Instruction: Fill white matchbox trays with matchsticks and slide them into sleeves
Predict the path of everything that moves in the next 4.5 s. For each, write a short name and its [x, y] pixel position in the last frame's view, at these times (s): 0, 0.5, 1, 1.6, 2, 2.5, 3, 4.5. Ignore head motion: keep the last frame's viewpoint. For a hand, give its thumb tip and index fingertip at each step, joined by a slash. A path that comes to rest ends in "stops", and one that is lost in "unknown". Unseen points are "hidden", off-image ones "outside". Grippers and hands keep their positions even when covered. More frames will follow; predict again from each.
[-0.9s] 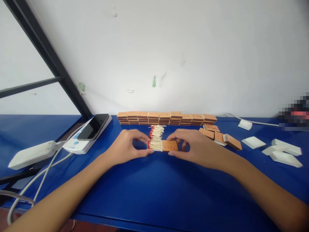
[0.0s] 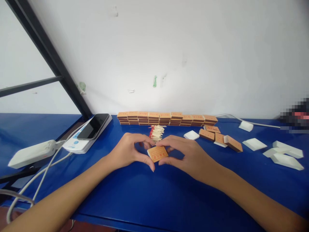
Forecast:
orange matchbox sleeve: [157, 153] [190, 111] [188, 116] stops
white matchbox tray: [191, 135] [191, 135] [191, 135] [159, 149] [153, 154] stops
red-tipped matchstick: hidden [156, 144] [156, 144] [155, 144] [155, 145] [154, 144] [155, 150] hidden
left hand: [156, 169]/[155, 147] [151, 142]/[148, 132] [150, 139]/[146, 135] [155, 158]/[155, 139] [149, 164]/[149, 150] [148, 163]/[147, 152] [150, 161]/[148, 151] [149, 161]/[148, 151]
right hand: [158, 161]/[155, 149] [192, 113]/[192, 106] [195, 122]/[194, 118] [166, 155]/[161, 143] [160, 144]/[157, 145] [158, 144]/[158, 145] [161, 147]/[162, 151] [160, 143]/[159, 145]

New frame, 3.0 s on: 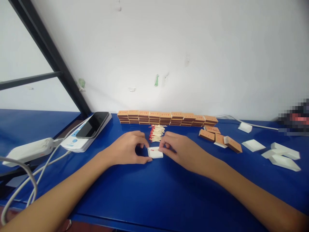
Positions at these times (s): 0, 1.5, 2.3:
right hand: [162, 147]/[163, 150] [161, 142]/[160, 144] [162, 144]/[164, 148]

